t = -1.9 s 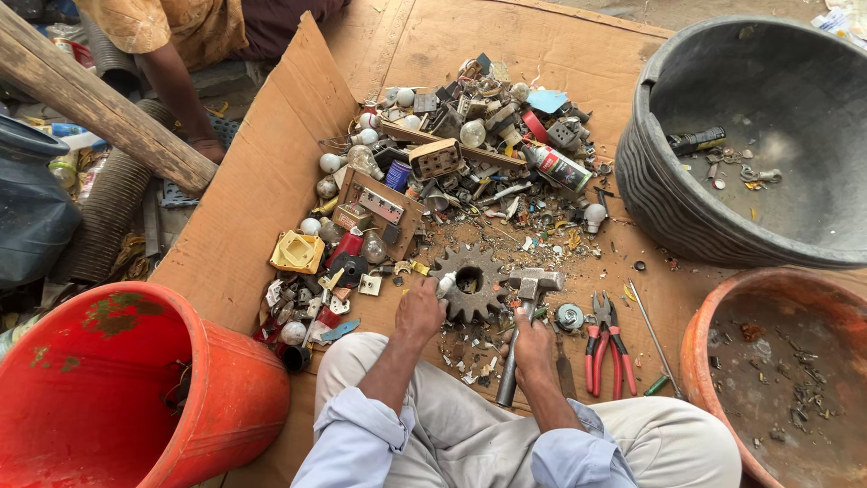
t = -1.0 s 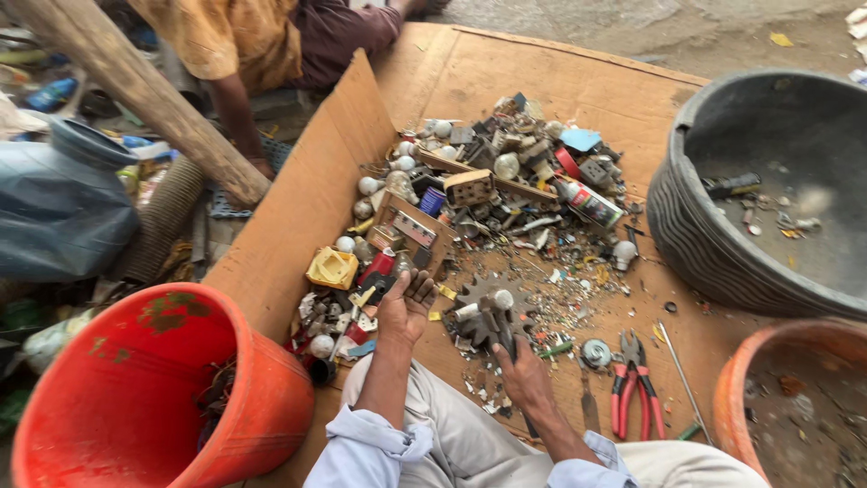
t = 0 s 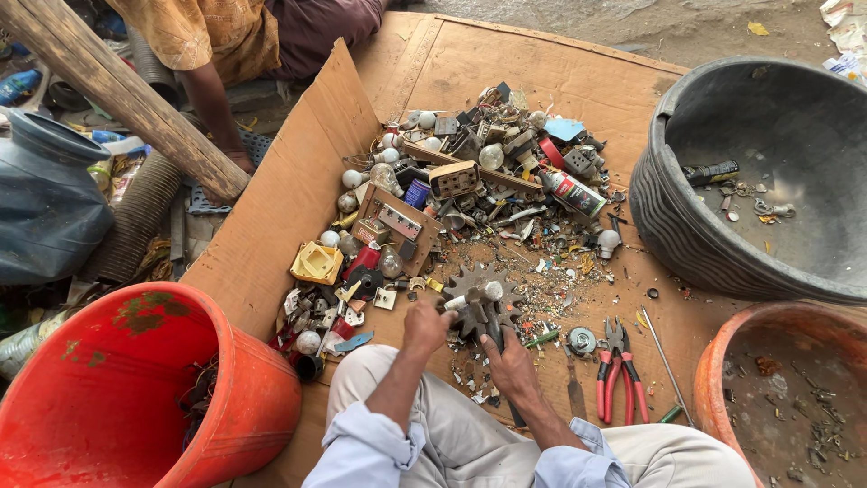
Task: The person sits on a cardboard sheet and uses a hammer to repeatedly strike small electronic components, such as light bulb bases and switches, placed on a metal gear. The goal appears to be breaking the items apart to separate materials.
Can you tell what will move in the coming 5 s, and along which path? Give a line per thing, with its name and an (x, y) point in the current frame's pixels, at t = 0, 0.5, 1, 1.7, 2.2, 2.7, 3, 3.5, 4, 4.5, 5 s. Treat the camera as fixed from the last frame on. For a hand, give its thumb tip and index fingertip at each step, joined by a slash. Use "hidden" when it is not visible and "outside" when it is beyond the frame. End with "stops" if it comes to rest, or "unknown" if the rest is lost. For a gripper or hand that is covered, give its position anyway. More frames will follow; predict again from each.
steel hammer: (494, 331) (501, 319) (501, 321) (508, 342) (499, 335) (538, 322) (507, 329) (554, 359) (519, 402) stops
small white component with metal cap: (454, 304) (456, 308) (455, 307) (458, 321) (455, 313) (457, 309) (453, 304) (461, 301) (462, 302) (467, 300) (483, 303)
left hand: (453, 315)/(442, 305) (450, 315)/(444, 310) (449, 315)/(443, 311) (458, 320)/(440, 317) (455, 324)/(443, 321) (442, 316)/(443, 314) (439, 314)/(443, 313) (457, 313)/(455, 295) (468, 307)/(462, 292) (463, 298)/(458, 287) (481, 304)/(473, 292)
right hand: (483, 336)/(494, 336) (491, 334)/(498, 317) (490, 335)/(499, 319) (494, 339)/(511, 335) (489, 346)/(504, 336) (514, 338)/(526, 324) (494, 334)/(506, 333) (541, 359)/(537, 365) (507, 394)/(507, 401) (508, 393)/(510, 404) (501, 400)/(510, 403)

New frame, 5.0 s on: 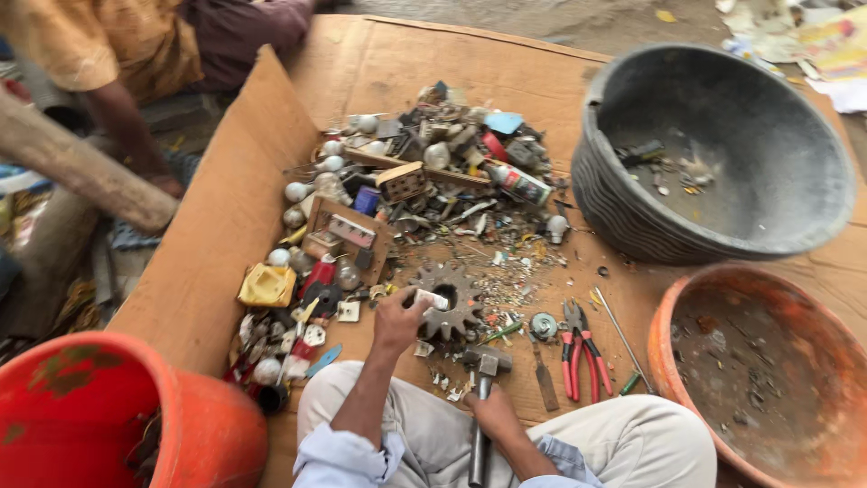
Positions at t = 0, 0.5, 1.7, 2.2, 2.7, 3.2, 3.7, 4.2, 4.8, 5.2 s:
steel hammer: (484, 396) (485, 404) (485, 404) (475, 397) (482, 380) (454, 343) (463, 345) (445, 347) (450, 352) (469, 399)
small white component with metal cap: (433, 301) (527, 296) (455, 296) (421, 315) (419, 313) (420, 317) (417, 322) (415, 324) (414, 314) (407, 317)
left hand: (433, 302)/(423, 291) (423, 285)/(420, 298) (427, 306)/(424, 290) (426, 325)/(425, 307) (424, 322)/(419, 306) (420, 328)/(418, 311) (418, 324)/(410, 310) (417, 330)/(412, 316) (417, 332)/(411, 311) (394, 308)/(389, 306)
right hand: (465, 393)/(474, 395) (519, 319)/(528, 312) (462, 301)/(460, 295) (477, 368)/(486, 366) (469, 374)/(471, 378) (449, 355)/(459, 331) (453, 353)/(466, 337) (436, 360)/(452, 328) (443, 364)/(449, 343) (457, 386)/(459, 397)

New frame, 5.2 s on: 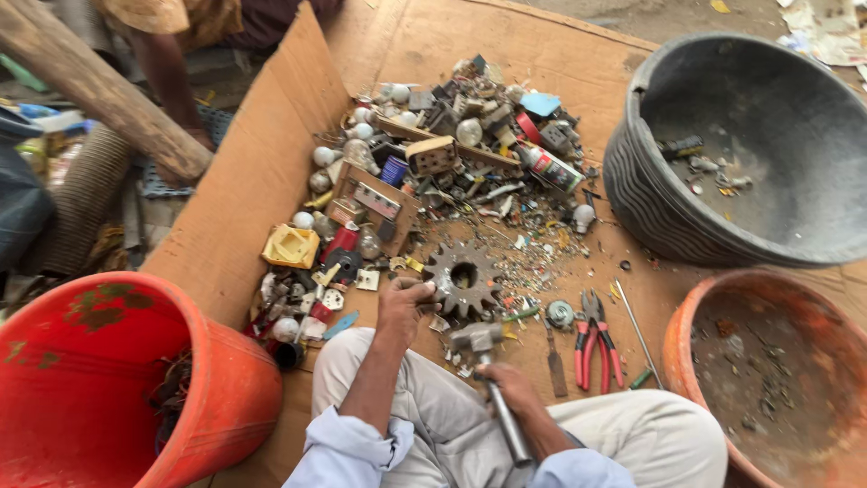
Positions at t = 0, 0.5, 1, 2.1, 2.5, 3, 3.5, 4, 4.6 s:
small white component with metal cap: (439, 293) (447, 287) (458, 289) (468, 296) (471, 305) stops
small green-handled prying tool: (519, 314) (515, 307) (489, 312) (501, 305) (500, 310) (494, 308) (494, 308) (501, 310) (505, 308)
left hand: (427, 283)/(422, 281) (438, 277)/(455, 277) (453, 281)/(468, 281) (459, 286)/(476, 285) (467, 288)/(480, 305) (459, 288)/(471, 303) (465, 290)/(475, 303) (457, 285)/(468, 297) (463, 286)/(473, 302)
right hand: (482, 366)/(482, 377) (524, 318)/(522, 307) (504, 329)/(504, 313) (494, 325)/(495, 305) (493, 334)/(491, 316) (483, 328)/(481, 319) (488, 331)/(487, 315) stops

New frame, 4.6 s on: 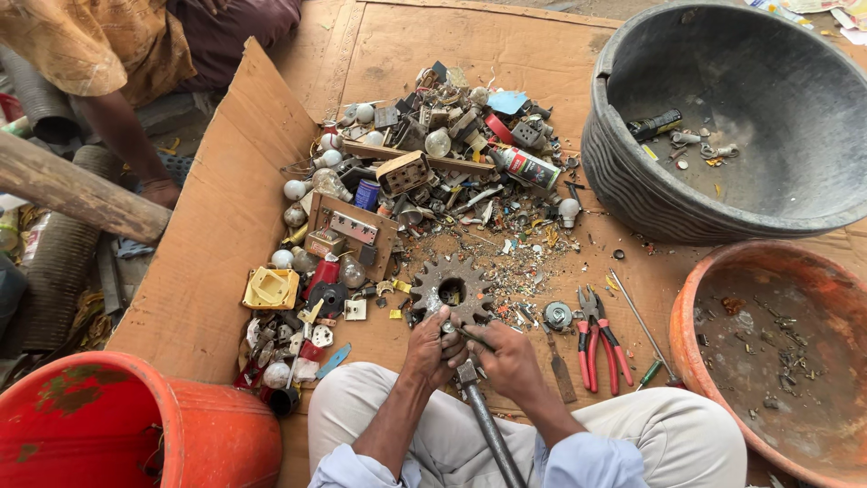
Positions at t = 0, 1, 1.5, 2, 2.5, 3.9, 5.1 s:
small green-handled prying tool: (474, 338) (476, 345) (475, 340) (484, 342) (479, 336) (474, 341) (651, 246)
right hand: (472, 345)/(467, 329) (469, 353)/(465, 336) (478, 349)/(476, 331) (482, 350)/(479, 335) (475, 345)/(465, 341) (474, 348)/(471, 336) (639, 256)/(630, 259)

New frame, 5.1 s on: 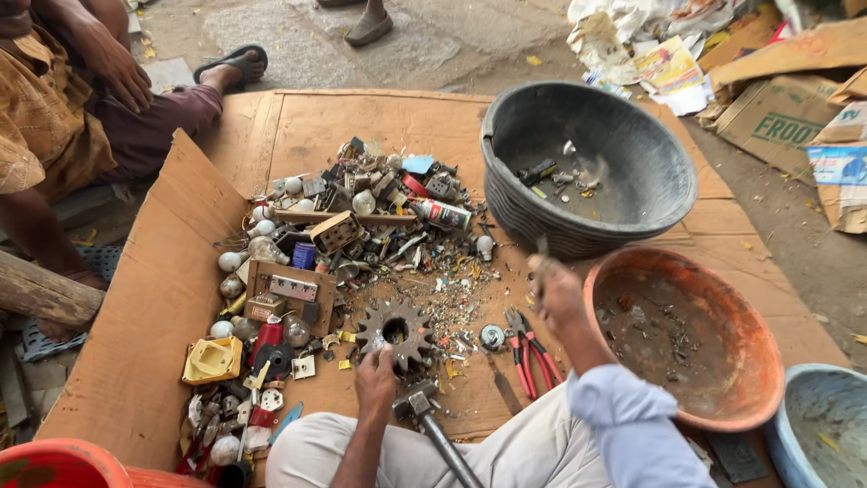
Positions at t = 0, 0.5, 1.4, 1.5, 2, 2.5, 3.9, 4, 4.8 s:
steel hammer: (436, 434) (436, 434) (436, 434) (436, 434) (436, 434) (436, 434) (436, 434) (436, 434) (438, 346)
small green-handled prying tool: (542, 255) (469, 365) (467, 383) (466, 385) (465, 396) stops
left hand: (388, 347)/(389, 352) (376, 369)/(372, 371) (346, 359)/(331, 353) (345, 358)/(332, 352) (344, 348)/(336, 344) (347, 347)/(341, 345) (347, 353)/(351, 351) (349, 356)/(351, 353) (345, 365)/(343, 371)
right hand: (535, 264)/(529, 268) (470, 363)/(464, 372) (468, 405)/(467, 399) (467, 398)/(467, 397) (384, 278)/(384, 277) (417, 284)/(419, 280) (441, 331)/(444, 325) (438, 326)/(457, 305) (413, 360)/(416, 365)

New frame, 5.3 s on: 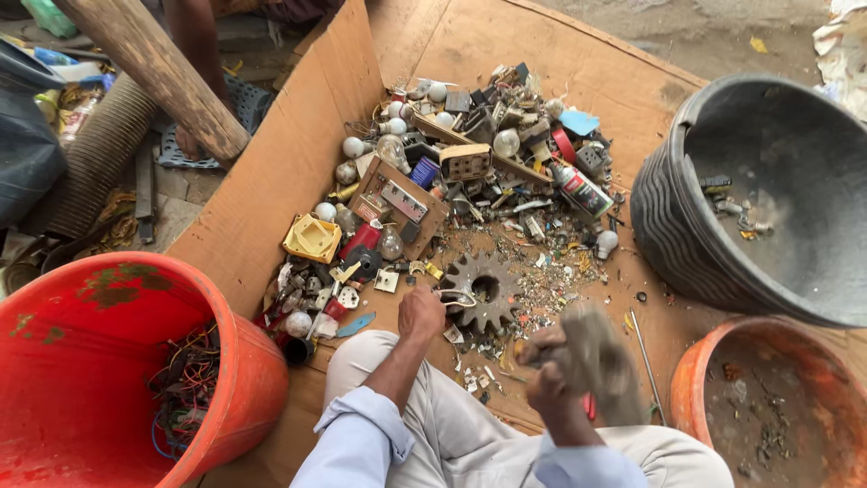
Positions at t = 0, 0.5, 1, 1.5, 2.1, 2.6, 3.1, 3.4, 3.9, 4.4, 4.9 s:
steel hammer: (583, 363) (548, 345) (502, 338) (514, 364) (496, 359) (497, 355) (533, 342) (501, 328) (498, 321) (514, 326) (507, 337)
left hand: (436, 294)/(432, 301) (447, 292)/(439, 290) (447, 296)/(445, 298) (453, 306)/(446, 299) (448, 302)/(443, 302) (454, 319)/(452, 313) (451, 321)/(453, 323) (452, 312)/(448, 307) (441, 303)/(441, 289) (439, 300)/(444, 294) (439, 294)/(436, 284)
right hand: (553, 367)/(536, 352) (516, 347)/(510, 337) (495, 338)/(493, 355) (510, 357)/(499, 374) (493, 350)/(484, 369) (499, 347)/(487, 365) (502, 340)/(502, 332) (492, 336)/(496, 347) (491, 331)/(499, 344) (502, 329)/(512, 330) (496, 341)/(499, 351)

